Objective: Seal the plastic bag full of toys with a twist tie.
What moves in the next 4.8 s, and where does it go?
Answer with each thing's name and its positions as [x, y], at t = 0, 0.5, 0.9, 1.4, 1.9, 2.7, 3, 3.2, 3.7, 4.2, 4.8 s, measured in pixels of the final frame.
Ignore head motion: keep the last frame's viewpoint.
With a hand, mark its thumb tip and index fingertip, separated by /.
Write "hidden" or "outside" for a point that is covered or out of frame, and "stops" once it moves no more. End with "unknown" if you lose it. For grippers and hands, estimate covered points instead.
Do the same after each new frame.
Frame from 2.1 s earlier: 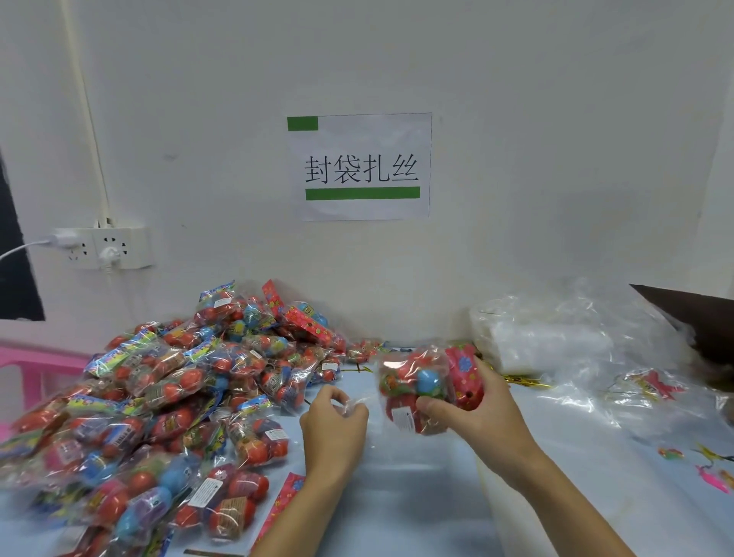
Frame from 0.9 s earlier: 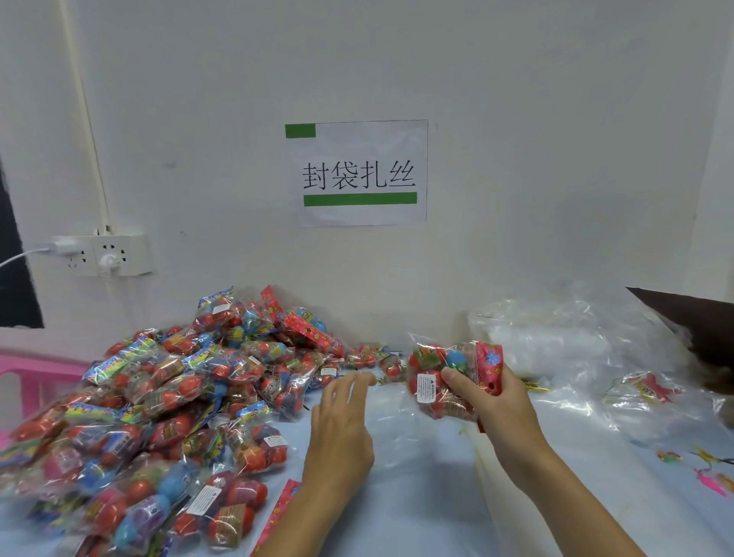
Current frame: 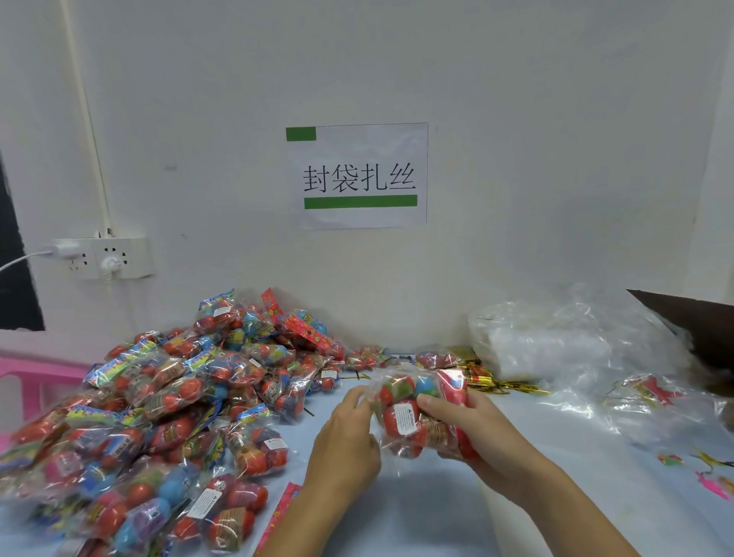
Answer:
toy egg packs with red header: [422, 413] [435, 423] [445, 413] [447, 418] [461, 392] [456, 389] [433, 401] [434, 398] [452, 384] [461, 380] [425, 420]
clear plastic bag: [384, 431] [392, 416] [399, 401] [401, 396] [402, 365] [399, 363] [376, 369] [377, 371] [408, 362] [422, 377] [395, 385]
left hand: [373, 431]/[385, 382] [364, 427]/[373, 373] [381, 441]/[415, 372] [390, 448]/[434, 387] [401, 416]/[389, 383] [388, 376]/[387, 386] [406, 390]/[396, 382] [415, 398]/[408, 391] [388, 391]/[405, 406] [438, 435]/[442, 455] [413, 398]/[421, 375]
right hand: [416, 400]/[412, 392] [423, 410]/[433, 402] [427, 401]/[440, 396] [420, 407]/[430, 405] [442, 377]/[458, 369] [445, 375]/[444, 362] [415, 393]/[412, 381] [417, 389]/[415, 386] [444, 375]/[442, 375] [457, 374]/[457, 387] [392, 418]/[397, 431]

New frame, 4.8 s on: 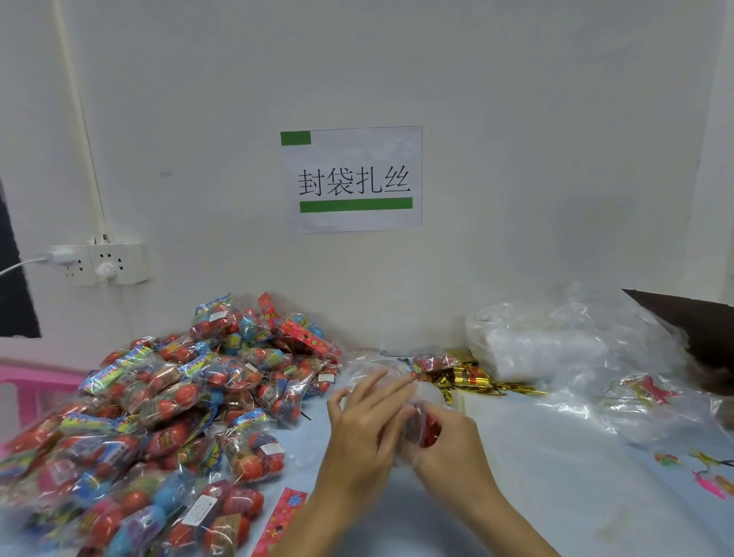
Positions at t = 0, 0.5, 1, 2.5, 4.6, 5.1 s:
toy egg packs with red header: [420, 423] [395, 391] [433, 405] [431, 399] [433, 410] [394, 407]
clear plastic bag: [390, 388] [384, 384] [418, 397] [439, 407] [455, 424] [407, 409]
left hand: [408, 401]/[416, 378] [444, 420]/[453, 402] [387, 445]/[387, 408] [391, 417]/[408, 383] [402, 405]/[418, 396] [350, 375]/[364, 368]
right hand: [388, 421]/[392, 435] [409, 424]/[404, 435] [421, 392]/[429, 389] [410, 404]/[421, 400] [413, 417]/[425, 404] [421, 395]/[415, 418]

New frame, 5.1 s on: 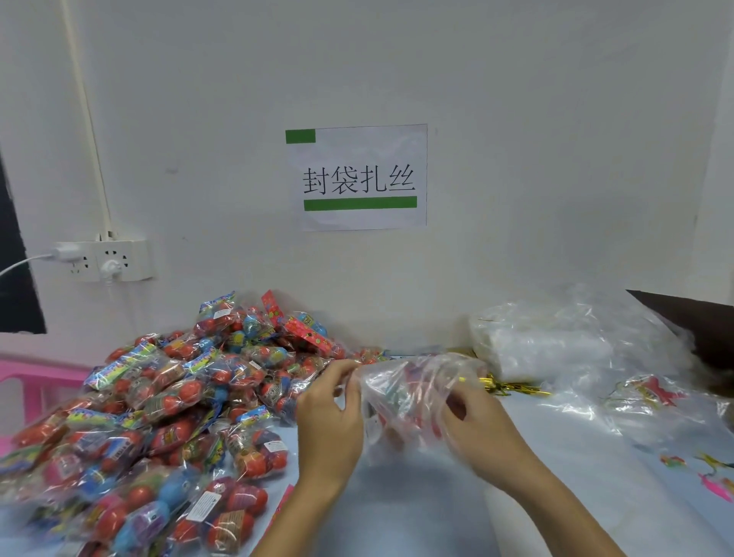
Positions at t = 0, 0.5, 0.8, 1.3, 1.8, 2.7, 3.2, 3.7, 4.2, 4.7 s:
toy egg packs with red header: [404, 404] [377, 435] [371, 442] [377, 440] [404, 454] [480, 413] stops
clear plastic bag: [413, 408] [400, 430] [392, 439] [407, 426] [418, 430] [470, 416] stops
toy egg pack with blue header: [258, 449] [258, 449] [258, 449] [258, 449] [258, 449] [258, 449] [258, 449] [279, 427] [332, 421] [372, 447]
left hand: [354, 373]/[368, 367] [343, 378]/[353, 372] [370, 416]/[371, 379] [348, 382]/[348, 383] [354, 393]/[340, 396] [402, 437]/[404, 478] [367, 422]/[374, 421] [330, 457]/[326, 436] [347, 393]/[369, 399] [332, 392]/[340, 410]
right hand: [426, 394]/[420, 417] [427, 386]/[440, 354] [433, 423]/[433, 416] [486, 377]/[482, 378] [510, 368]/[505, 369] [567, 378]/[560, 354] [414, 432]/[394, 426] [394, 453]/[377, 455] [386, 433]/[391, 411] [385, 439]/[397, 436]

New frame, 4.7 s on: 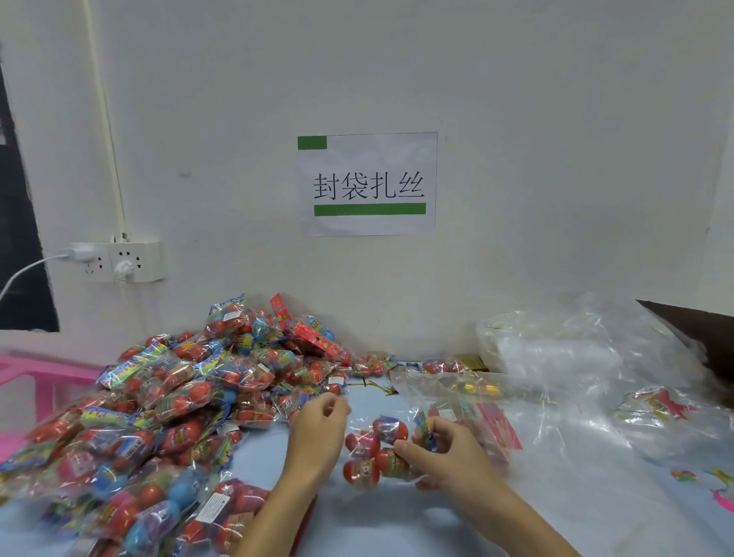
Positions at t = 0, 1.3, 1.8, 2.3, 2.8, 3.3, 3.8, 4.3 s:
toy egg pack with blue header: [388, 451] [421, 429] [422, 435] [418, 419] [407, 439] [423, 421] [421, 423] [429, 420]
toy egg pack with blue header: [291, 401] [348, 419] [380, 435] [384, 431] [383, 431] [387, 423] [383, 428] [390, 423]
left hand: [340, 397]/[348, 415] [370, 419]/[357, 400] [399, 428]/[397, 409] [386, 436]/[396, 443] [387, 443]/[395, 412] [399, 420]/[360, 369] [397, 403]/[395, 422] [401, 404]/[396, 406]
right hand: [393, 445]/[404, 443] [419, 420]/[432, 424] [419, 425]/[417, 429] [438, 424]/[421, 437] [390, 459]/[374, 443] [425, 424]/[431, 445] [416, 422]/[411, 404] [397, 429]/[401, 414]

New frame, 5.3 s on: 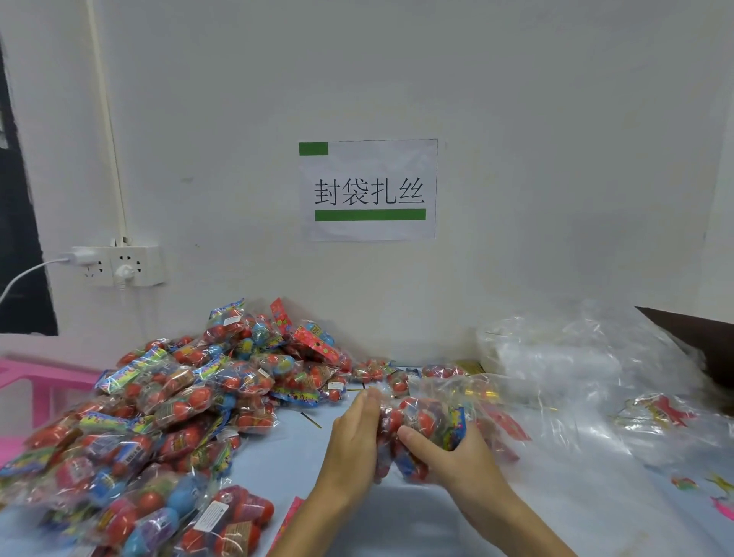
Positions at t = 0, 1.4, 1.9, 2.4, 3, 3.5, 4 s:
toy egg packs with red header: [495, 430] [495, 430] [393, 437] [403, 442] [401, 437] [399, 448] [355, 436]
clear plastic bag: [495, 420] [495, 420] [402, 428] [390, 417] [380, 414] [375, 408] [372, 405]
toy egg pack with blue header: [427, 434] [502, 390] [508, 394] [507, 396] [490, 395] [456, 445] [446, 433]
toy egg pack with blue header: [396, 434] [481, 375] [485, 381] [484, 382] [463, 383] [431, 456] [431, 452]
left hand: [377, 388]/[386, 428] [406, 424]/[396, 394] [363, 397]/[357, 383] [387, 430]/[400, 427] [404, 421]/[401, 388] [396, 426]/[409, 380] [420, 457]/[439, 392]
right hand: [398, 433]/[404, 419] [497, 373]/[483, 366] [495, 373]/[490, 369] [493, 372]/[486, 372] [489, 379]/[472, 372] [442, 450]/[434, 417] [419, 438]/[426, 429]

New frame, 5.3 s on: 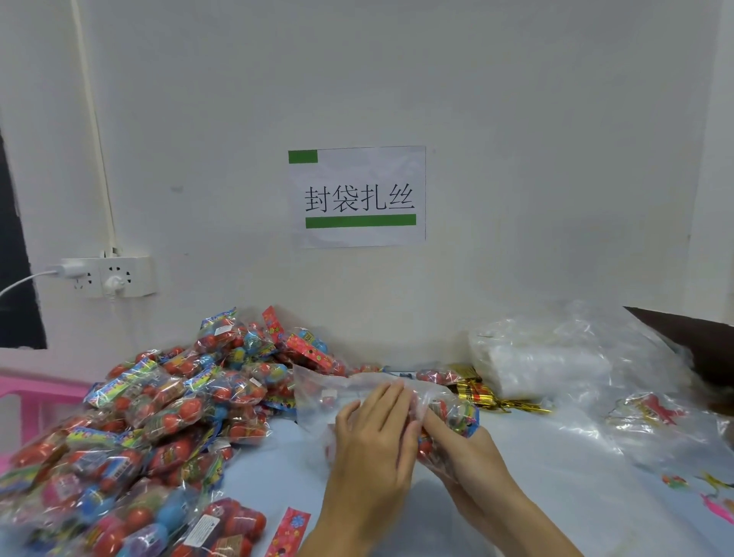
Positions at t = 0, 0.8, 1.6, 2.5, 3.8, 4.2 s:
toy egg packs with red header: [336, 448] [345, 444] [366, 457] [424, 469] [414, 461] [390, 437]
clear plastic bag: [373, 411] [387, 410] [411, 424] [424, 439] [403, 430] [384, 409]
toy egg pack with blue header: [445, 427] [441, 441] [417, 421] [424, 425] [393, 431] [378, 416]
toy egg pack with blue header: [427, 441] [427, 447] [389, 421] [399, 420] [379, 434] [360, 418]
left hand: [417, 422]/[418, 387] [421, 431]/[429, 408] [460, 453]/[466, 438] [407, 447]/[395, 428] [377, 414]/[381, 397] [334, 401]/[342, 396]
right hand: [416, 409]/[405, 404] [419, 418]/[402, 412] [432, 449]/[412, 435] [423, 417]/[416, 411] [422, 416]/[402, 425] [440, 430]/[436, 409]

